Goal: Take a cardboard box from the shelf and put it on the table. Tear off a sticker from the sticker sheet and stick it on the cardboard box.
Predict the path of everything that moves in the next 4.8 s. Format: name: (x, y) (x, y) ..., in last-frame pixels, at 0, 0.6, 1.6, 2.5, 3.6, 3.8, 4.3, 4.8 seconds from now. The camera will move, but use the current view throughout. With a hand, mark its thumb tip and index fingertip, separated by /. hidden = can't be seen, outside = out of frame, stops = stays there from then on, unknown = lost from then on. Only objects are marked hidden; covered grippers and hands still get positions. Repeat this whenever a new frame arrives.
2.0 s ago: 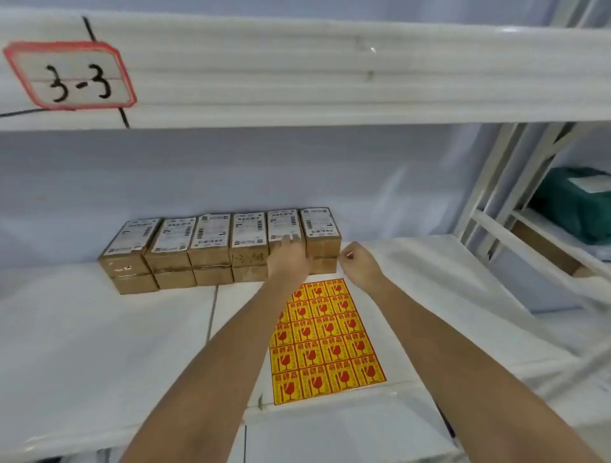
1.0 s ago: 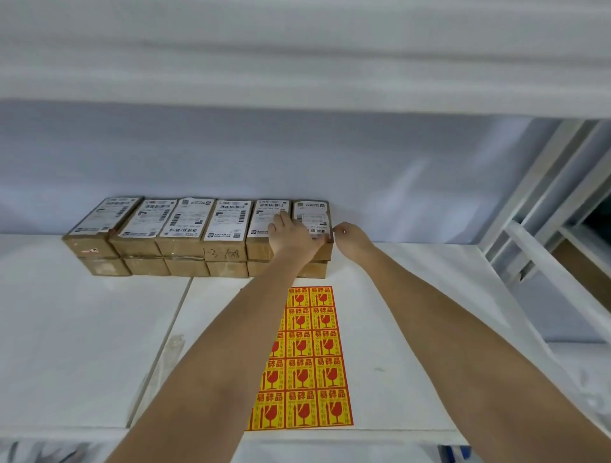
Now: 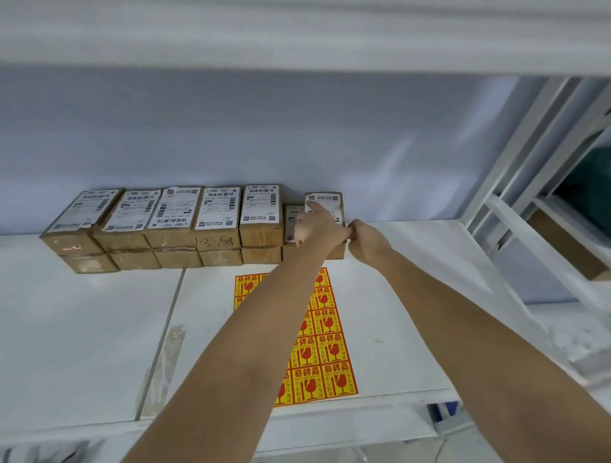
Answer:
small cardboard box with white shipping label: (326, 221) (314, 251) (195, 322) (189, 324) stops
sheet of yellow and red fragile stickers: (298, 332) (298, 332) (296, 325) (317, 362) (287, 372) (283, 371) (281, 376) (287, 376)
yellow and red fragile sticker: (247, 284) (247, 284) (247, 284) (247, 284) (259, 313) (259, 310) (271, 301) (258, 299)
yellow and red fragile sticker: (267, 281) (267, 281) (267, 281) (267, 281) (295, 323) (293, 320) (299, 320) (287, 315)
left hand: (353, 229)/(305, 197) (337, 275)/(290, 239) (218, 341)/(163, 309) (264, 323)/(246, 309) (246, 325)/(245, 320) (242, 321)/(235, 314) (264, 344)/(260, 313) (261, 334)/(255, 307)
right hand: (355, 237)/(351, 233) (341, 272)/(339, 262) (240, 355)/(253, 323) (260, 398)/(272, 370) (269, 322)/(265, 316) (261, 345)/(261, 315) (274, 336)/(271, 323) (285, 316)/(290, 293)

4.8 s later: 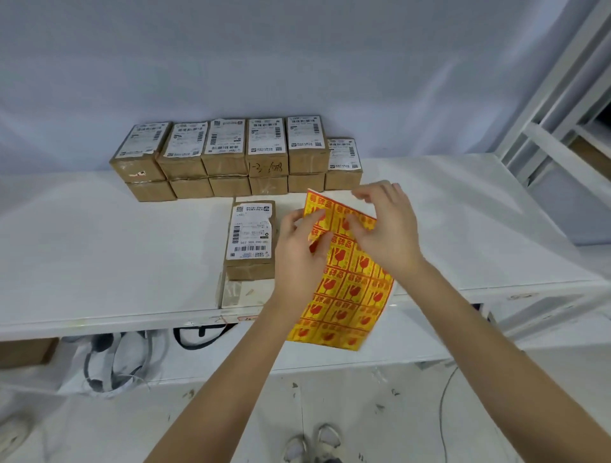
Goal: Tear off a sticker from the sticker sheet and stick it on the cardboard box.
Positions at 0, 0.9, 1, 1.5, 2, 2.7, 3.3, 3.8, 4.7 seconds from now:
sheet of yellow and red fragile stickers: (344, 275) (358, 301) (357, 300) (361, 300) stops
yellow and red fragile sticker: (318, 208) (326, 244) (327, 246) (329, 251) (329, 256) hidden hidden hidden hidden
yellow and red fragile sticker: (344, 221) (347, 242) (347, 244) (348, 252) (346, 254) hidden hidden hidden (342, 209)
left hand: (328, 231)/(321, 209) (335, 255)/(328, 241) (335, 255)/(327, 242) (333, 254)/(326, 248) (334, 263)/(327, 247) (337, 266)/(333, 261) (337, 270)/(334, 270) (331, 264)/(329, 267) (324, 253)/(321, 256)
right hand: (348, 216)/(352, 195) (340, 261)/(341, 245) (341, 259)/(340, 247) (342, 262)/(339, 253) (342, 275)/(339, 267) (344, 267)/(342, 265) (341, 279)/(340, 271) (343, 282)/(340, 273) (345, 283)/(337, 270)

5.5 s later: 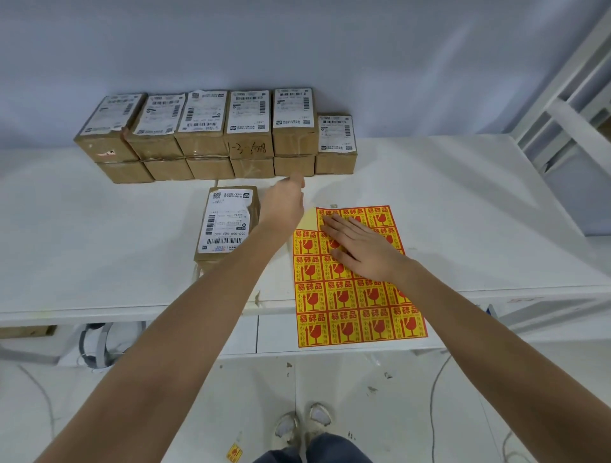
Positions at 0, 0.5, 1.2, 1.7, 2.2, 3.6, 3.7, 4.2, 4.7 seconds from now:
small cardboard box with white shipping label: (227, 227) (227, 227) (227, 227) (227, 227) (227, 227) (236, 238) stops
sheet of yellow and red fragile stickers: (354, 273) (355, 244) (354, 251) (345, 244) stops
yellow and red fragile sticker: (304, 194) (299, 181) (285, 176) (273, 175) (281, 187) (259, 216) (258, 218) (240, 210) (230, 217)
left hand: (297, 188)/(297, 180) (289, 175)/(287, 179) (269, 160)/(272, 165) (276, 172)/(277, 171) (284, 207)/(276, 191) (226, 237)/(220, 205) (222, 238)/(218, 207) (216, 200)/(219, 205) (215, 206)/(218, 216)
right hand: (330, 247)/(323, 222) (333, 223)/(321, 205) (330, 229)/(323, 207) (319, 211)/(318, 198) (290, 195)/(292, 191) (261, 223)/(265, 222) (261, 225)/(262, 225) (248, 215)/(249, 215) (236, 214)/(248, 207)

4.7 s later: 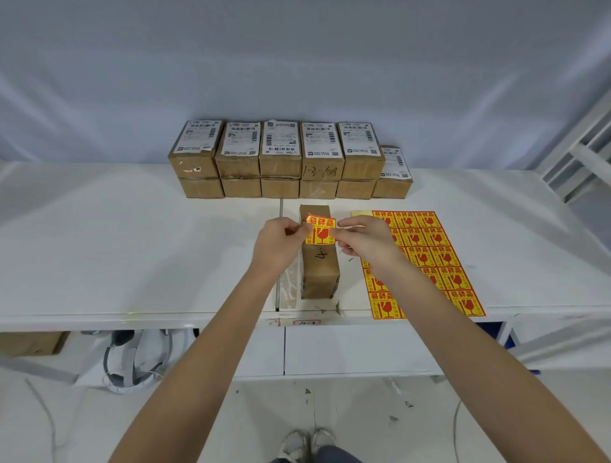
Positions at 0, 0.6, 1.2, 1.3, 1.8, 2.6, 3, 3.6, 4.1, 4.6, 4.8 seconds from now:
small cardboard box with white shipping label: (319, 251) (319, 251) (319, 251) (319, 251) (319, 251) (319, 251) (319, 251) (320, 249) (331, 244) (322, 243) (290, 234)
left hand: (309, 220)/(307, 229) (309, 222)/(306, 235) (308, 226)/(303, 235) (308, 226)/(304, 235) (309, 227)/(301, 235) (320, 247)/(311, 222) (325, 247)/(312, 217) (335, 251)/(322, 225) (360, 269)/(336, 229) (349, 242)/(307, 212) (317, 232)/(272, 204)
right hand: (330, 227)/(337, 222) (328, 231)/(333, 231) (327, 234)/(331, 231) (327, 234)/(331, 231) (326, 232)/(330, 232) (321, 246)/(315, 224) (326, 248)/(319, 222) (331, 254)/(323, 239) (366, 255)/(370, 271) (351, 226)/(354, 230) (321, 223)/(325, 223)

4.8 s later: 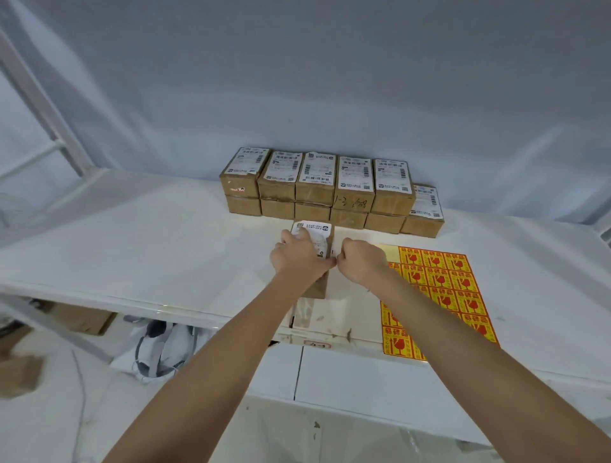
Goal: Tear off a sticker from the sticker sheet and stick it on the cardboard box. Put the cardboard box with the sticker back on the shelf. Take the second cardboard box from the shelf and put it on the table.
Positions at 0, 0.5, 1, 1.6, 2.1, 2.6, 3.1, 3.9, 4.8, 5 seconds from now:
small cardboard box with white shipping label: (311, 256) (214, 234) (194, 205) (208, 191) (214, 181) stops
small cardboard box with white shipping label and red mark: (244, 170) (244, 170) (244, 170) (244, 170) (242, 166) (239, 165) (250, 170) (316, 270) stops
sheet of yellow and red fragile stickers: (434, 299) (434, 299) (434, 299) (434, 299) (434, 299) (434, 299) (434, 299) (434, 299) (427, 309) (431, 312)
left hand: (336, 258)/(298, 226) (234, 230)/(199, 214) (210, 202)/(184, 184) (221, 200)/(208, 173) (221, 196)/(228, 181) (220, 196)/(221, 171) (200, 171)/(202, 156) (315, 263)/(308, 239) (341, 270)/(329, 250) (384, 279)/(381, 258)
right hand: (342, 250)/(345, 250) (247, 230)/(255, 233) (220, 185)/(229, 192) (236, 159)/(248, 158) (214, 167)/(252, 159) (213, 173)/(247, 158) (224, 191)/(259, 160) (299, 283)/(324, 254) (426, 303)/(479, 299) (428, 306)/(481, 298)

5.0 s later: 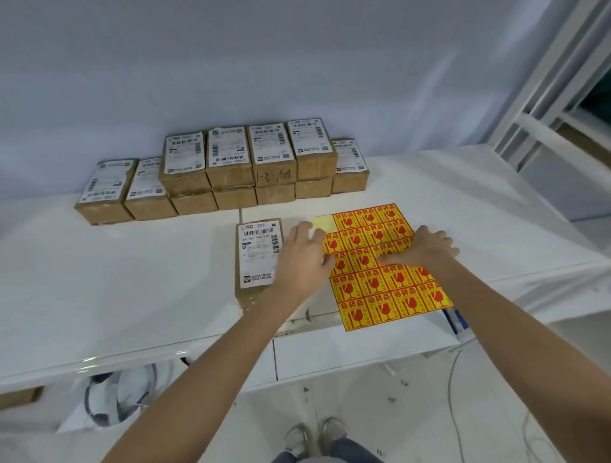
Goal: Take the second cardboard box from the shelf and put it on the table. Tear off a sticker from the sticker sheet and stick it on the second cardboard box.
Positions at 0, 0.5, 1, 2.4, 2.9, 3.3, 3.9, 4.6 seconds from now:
sheet of yellow and red fragile stickers: (380, 263) (392, 267) (393, 277) (392, 288) stops
yellow and red fragile sticker: (345, 221) (353, 219) (353, 226) (347, 235) (348, 236) (357, 241) (381, 235) (361, 241)
left hand: (330, 249)/(322, 228) (348, 220)/(320, 211) (356, 218)/(345, 216) (337, 230)/(347, 227) (342, 245)/(344, 236) (350, 253)/(340, 230) (352, 253)/(340, 229) (362, 239)/(351, 239)
right hand: (377, 260)/(419, 238) (416, 255)/(422, 240) (411, 231)/(425, 209) (349, 229)/(357, 236) (347, 228)/(358, 242) (358, 231)/(364, 246) (391, 223)/(387, 231) (365, 231)/(358, 234)

